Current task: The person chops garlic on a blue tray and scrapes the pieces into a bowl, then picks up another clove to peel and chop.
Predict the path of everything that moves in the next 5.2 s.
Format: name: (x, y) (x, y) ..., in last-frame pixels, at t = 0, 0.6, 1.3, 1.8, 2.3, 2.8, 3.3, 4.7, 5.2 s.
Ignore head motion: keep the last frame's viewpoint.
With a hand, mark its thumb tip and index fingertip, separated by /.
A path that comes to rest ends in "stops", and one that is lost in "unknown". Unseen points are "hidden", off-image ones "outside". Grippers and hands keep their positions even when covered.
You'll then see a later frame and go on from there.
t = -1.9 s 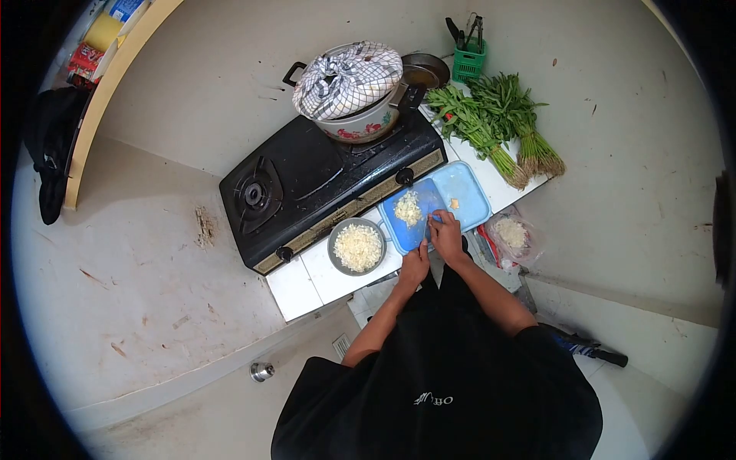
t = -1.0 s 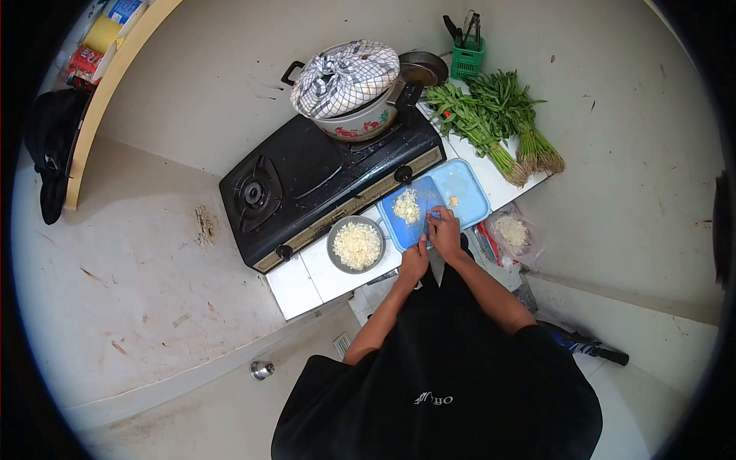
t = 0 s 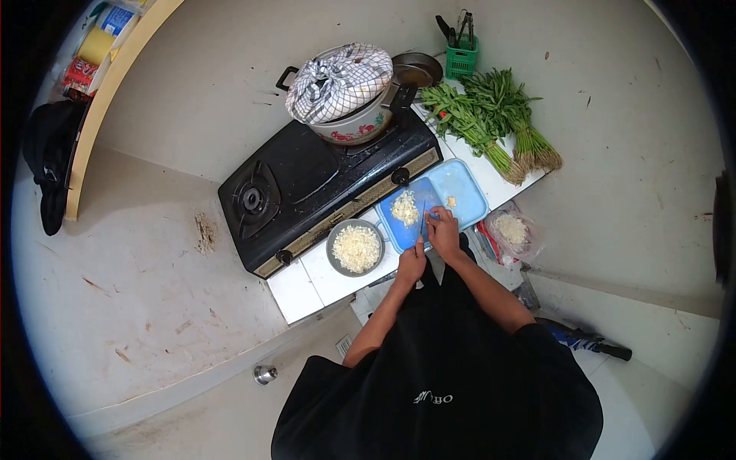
yellowish garlic clove: (451, 200) (451, 200) (450, 200) (428, 209) (425, 212) (428, 208) stops
left hand: (420, 238)/(419, 259) (418, 236)/(417, 250) (409, 239)/(404, 252) (414, 234)/(415, 253) (420, 233)/(423, 250) (426, 236)/(427, 246) (427, 238)/(429, 250) stops
right hand: (429, 223)/(425, 216) (431, 222)/(427, 214) (448, 205)/(450, 196) (434, 205)/(431, 201) (434, 214)/(427, 207) (439, 206)/(428, 203) (432, 209)/(428, 204) stops

